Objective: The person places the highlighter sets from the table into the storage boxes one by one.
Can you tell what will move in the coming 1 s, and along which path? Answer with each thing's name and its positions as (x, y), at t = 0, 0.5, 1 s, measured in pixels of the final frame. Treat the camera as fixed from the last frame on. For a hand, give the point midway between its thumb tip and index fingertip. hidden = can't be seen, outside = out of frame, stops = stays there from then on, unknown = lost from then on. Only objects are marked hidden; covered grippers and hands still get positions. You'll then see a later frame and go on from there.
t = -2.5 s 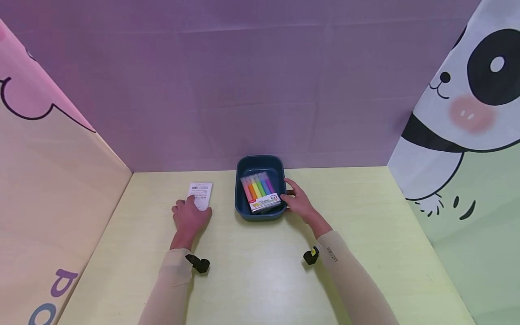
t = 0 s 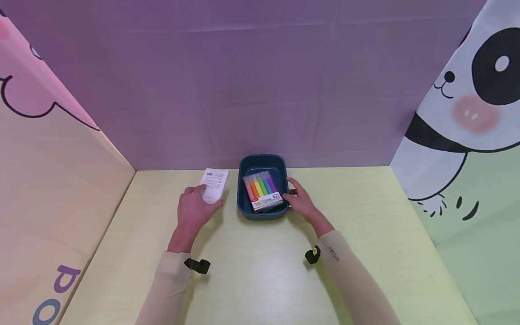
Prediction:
highlighter set with white label: (213, 185) (220, 179) (227, 178)
left hand: (208, 192) (214, 186) (220, 185)

